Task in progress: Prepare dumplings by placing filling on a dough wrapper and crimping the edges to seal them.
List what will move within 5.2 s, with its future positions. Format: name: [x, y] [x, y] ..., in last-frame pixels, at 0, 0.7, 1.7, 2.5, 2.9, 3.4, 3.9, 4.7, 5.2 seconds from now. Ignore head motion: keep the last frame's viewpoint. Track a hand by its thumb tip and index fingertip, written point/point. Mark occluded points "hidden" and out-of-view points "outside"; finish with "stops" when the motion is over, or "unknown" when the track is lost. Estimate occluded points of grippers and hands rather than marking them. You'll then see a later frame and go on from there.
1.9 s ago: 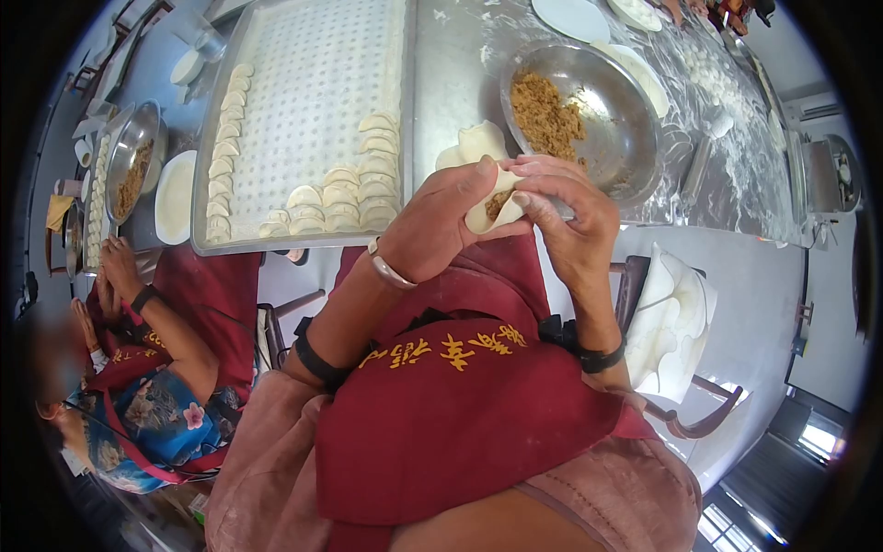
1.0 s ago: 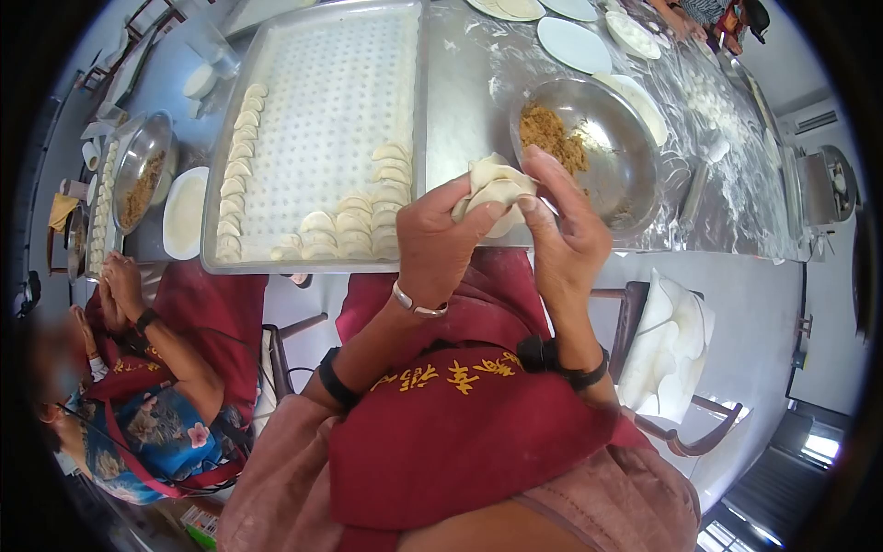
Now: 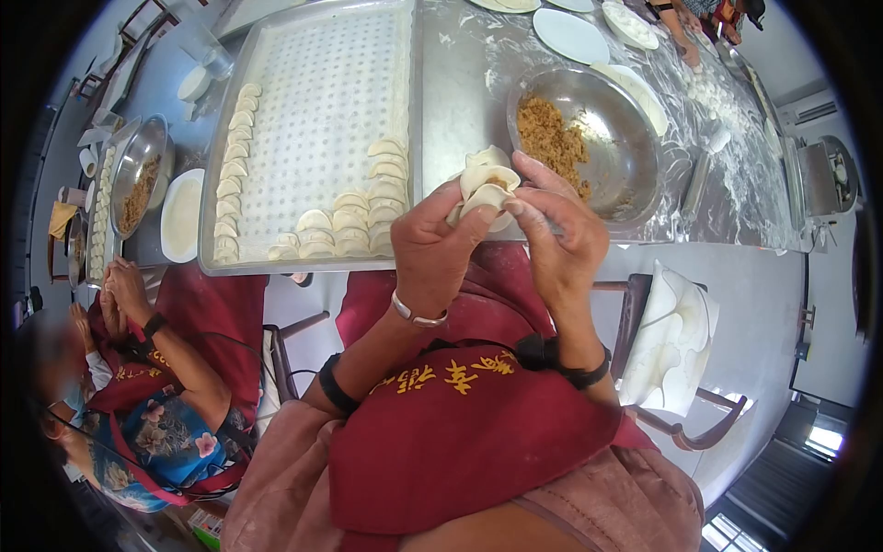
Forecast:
filled dumpling: [486, 192] [485, 199] [486, 218] [491, 198] [489, 200] [486, 205] [484, 203] [490, 216] [491, 215]
left hand: [492, 209]/[489, 172] [495, 215]/[489, 170] [497, 232]/[486, 175] [497, 215]/[496, 170] [496, 216]/[490, 173] [495, 218]/[490, 173] [497, 215]/[493, 170] [502, 229]/[499, 175] [500, 227]/[491, 175]
right hand: [510, 207]/[517, 181] [506, 208]/[509, 194] [506, 221]/[508, 202] [512, 208]/[514, 188] [515, 198]/[518, 183] [515, 210]/[513, 189] [506, 217]/[512, 191] [495, 229]/[499, 190] [504, 222]/[507, 197]

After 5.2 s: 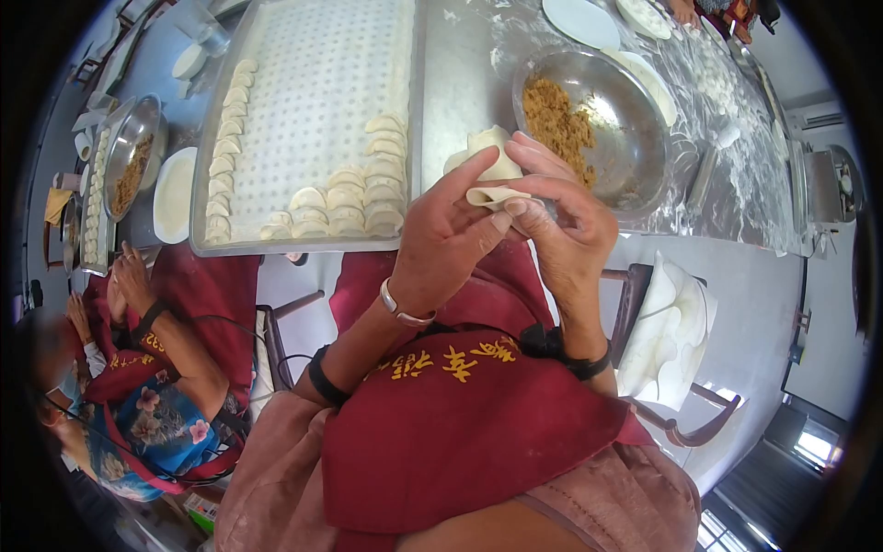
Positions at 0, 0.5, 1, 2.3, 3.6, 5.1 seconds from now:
filled dumpling: [494, 197] [502, 186] [505, 196] [511, 216] [501, 206] [492, 221]
left hand: [504, 210]/[495, 154] [502, 203]/[503, 157] [496, 213]/[504, 161] [512, 232]/[518, 182] [470, 184]/[512, 166] [453, 175]/[511, 169]
right hand: [507, 205]/[512, 178] [508, 191]/[514, 177] [489, 213]/[499, 158] [484, 228]/[487, 200] [492, 201]/[486, 149] [503, 215]/[503, 196]

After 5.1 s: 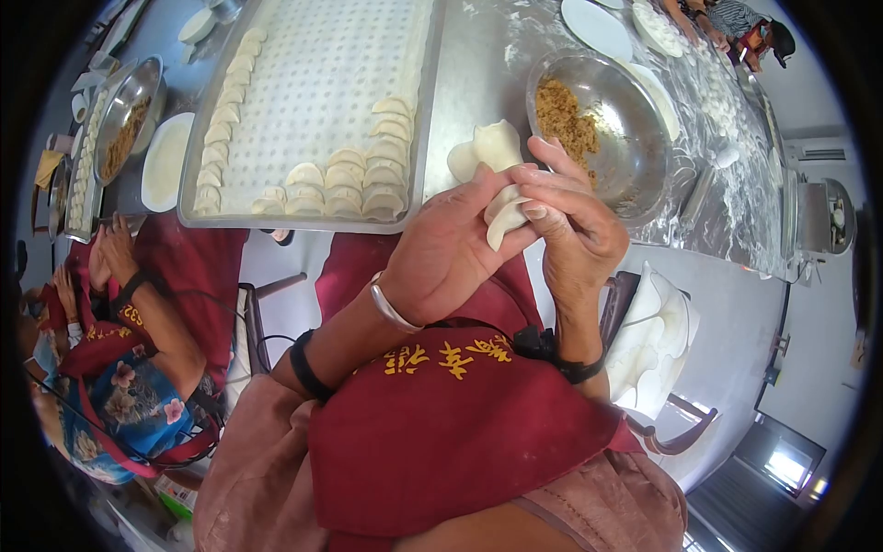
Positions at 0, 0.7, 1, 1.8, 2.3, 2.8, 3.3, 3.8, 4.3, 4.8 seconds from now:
filled dumpling: [506, 214] [509, 227] [492, 245] [507, 211] [504, 220] [501, 232] [502, 241] [493, 198] [490, 194] [481, 190]
left hand: [472, 163]/[528, 164] [462, 162]/[535, 191] [462, 169]/[531, 192] [511, 231]/[520, 180] [505, 232]/[519, 204] [501, 234]/[519, 217] [501, 232]/[513, 213] [488, 206]/[500, 174] [436, 166]/[490, 160] [426, 163]/[491, 161]
right hand: [519, 209]/[521, 189] [509, 239]/[502, 206] [501, 259]/[496, 233] [516, 209]/[519, 195] [503, 215]/[503, 200] [497, 219]/[495, 200] [490, 230]/[490, 181] [480, 221]/[496, 162] [481, 215]/[491, 159] [481, 206]/[496, 160]

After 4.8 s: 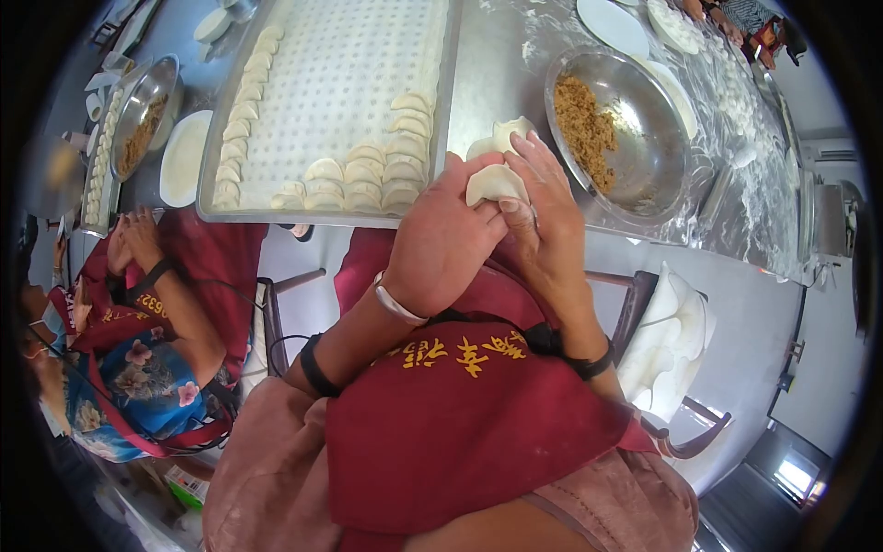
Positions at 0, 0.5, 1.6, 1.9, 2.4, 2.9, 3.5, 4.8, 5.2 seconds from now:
filled dumpling: [497, 185] [484, 188] [373, 124] [378, 126] [374, 133] stops
round dough wrapper: hidden hidden hidden hidden hidden hidden [534, 144] [521, 160] [521, 166]
stack of dough wrappers: [505, 137] [505, 137] [505, 137] [505, 137] [505, 137] [505, 137] [505, 137] [532, 193] [526, 200]
left hand: [442, 158]/[507, 157] [453, 169]/[494, 158] [365, 123]/[377, 109] [368, 128]/[383, 114] [366, 132]/[389, 119] [506, 139]/[511, 116] [526, 130]/[526, 130] [511, 153]/[510, 133] [518, 164]/[515, 151]
right hand: [497, 200]/[512, 155] [522, 203]/[529, 157] [515, 225]/[508, 201] [526, 233]/[518, 211] [535, 240]/[529, 221] [527, 251]/[526, 236] [542, 262]/[542, 247] [521, 174]/[513, 162] [521, 180]/[517, 160]

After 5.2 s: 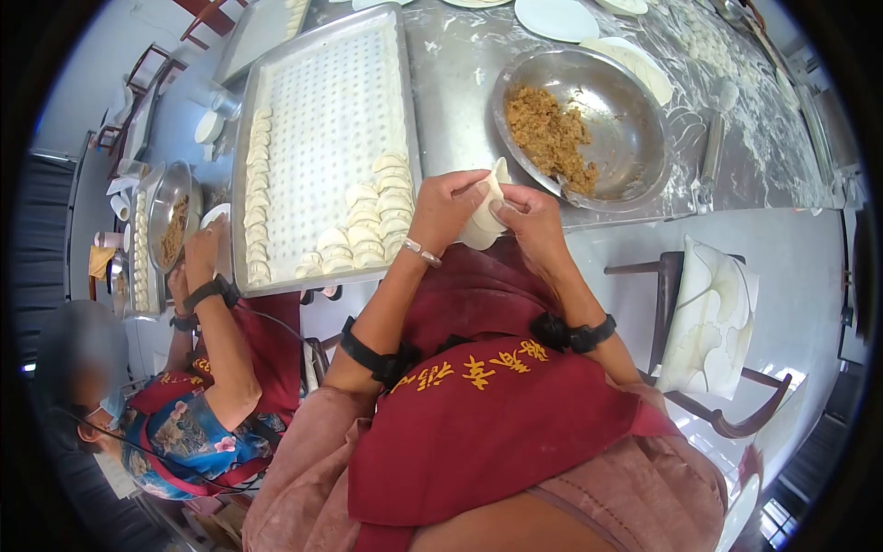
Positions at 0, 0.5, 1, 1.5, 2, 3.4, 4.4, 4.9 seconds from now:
round dough wrapper: [490, 190] [438, 178] [403, 167] [469, 203] [466, 244] [493, 295] [467, 284] [465, 263]
stack of dough wrappers: [480, 224] [487, 210] [484, 185] stops
left hand: [485, 190]/[482, 178] [402, 163]/[425, 159] [366, 170]/[385, 151] [428, 202]/[446, 180] [457, 237]/[456, 221] [482, 280]/[497, 272] [453, 278]/[472, 274] [474, 288]/[474, 256]
right hand: [491, 204]/[485, 186] [502, 215]/[489, 199] [495, 186]/[490, 173] [493, 204]/[493, 194] [486, 221]/[482, 214] [495, 261]/[489, 253] [483, 300]/[471, 271] [499, 259]/[506, 224]

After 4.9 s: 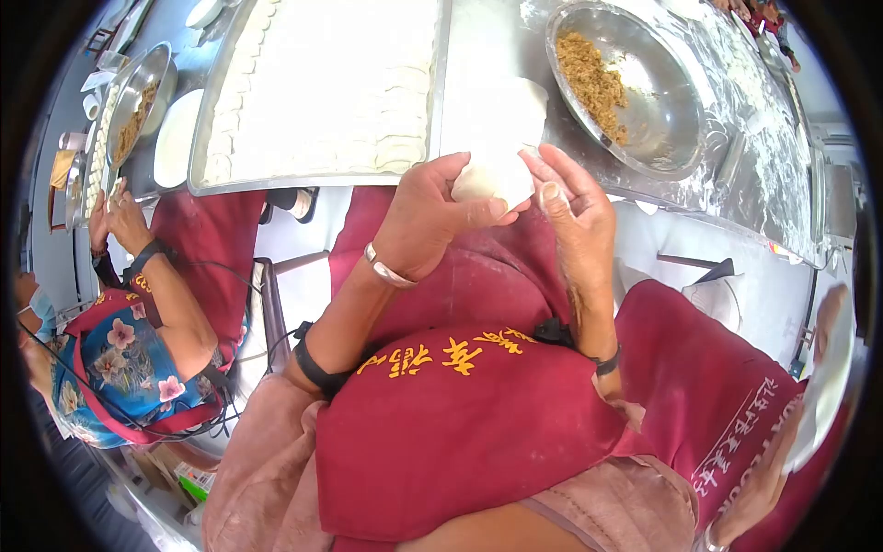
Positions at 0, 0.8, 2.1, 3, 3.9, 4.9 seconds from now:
round dough wrapper: [493, 179] [504, 193] [514, 200] [494, 176] [582, 76] [534, 97]
flat metal filling spatula: [617, 145] [617, 145] [626, 101] [622, 97] [645, 88] [578, 113]
left hand: [503, 209]/[504, 174] [507, 189]/[517, 182] [500, 172]/[521, 174] [476, 152]/[503, 150] [559, 46]/[590, 50] [498, 60]/[549, 69]
right hand: [539, 183]/[545, 150] [615, 166]/[629, 136] [647, 99]/[640, 94] [649, 98]/[641, 95] [696, 112]/[680, 104] [642, 122]/[626, 116]

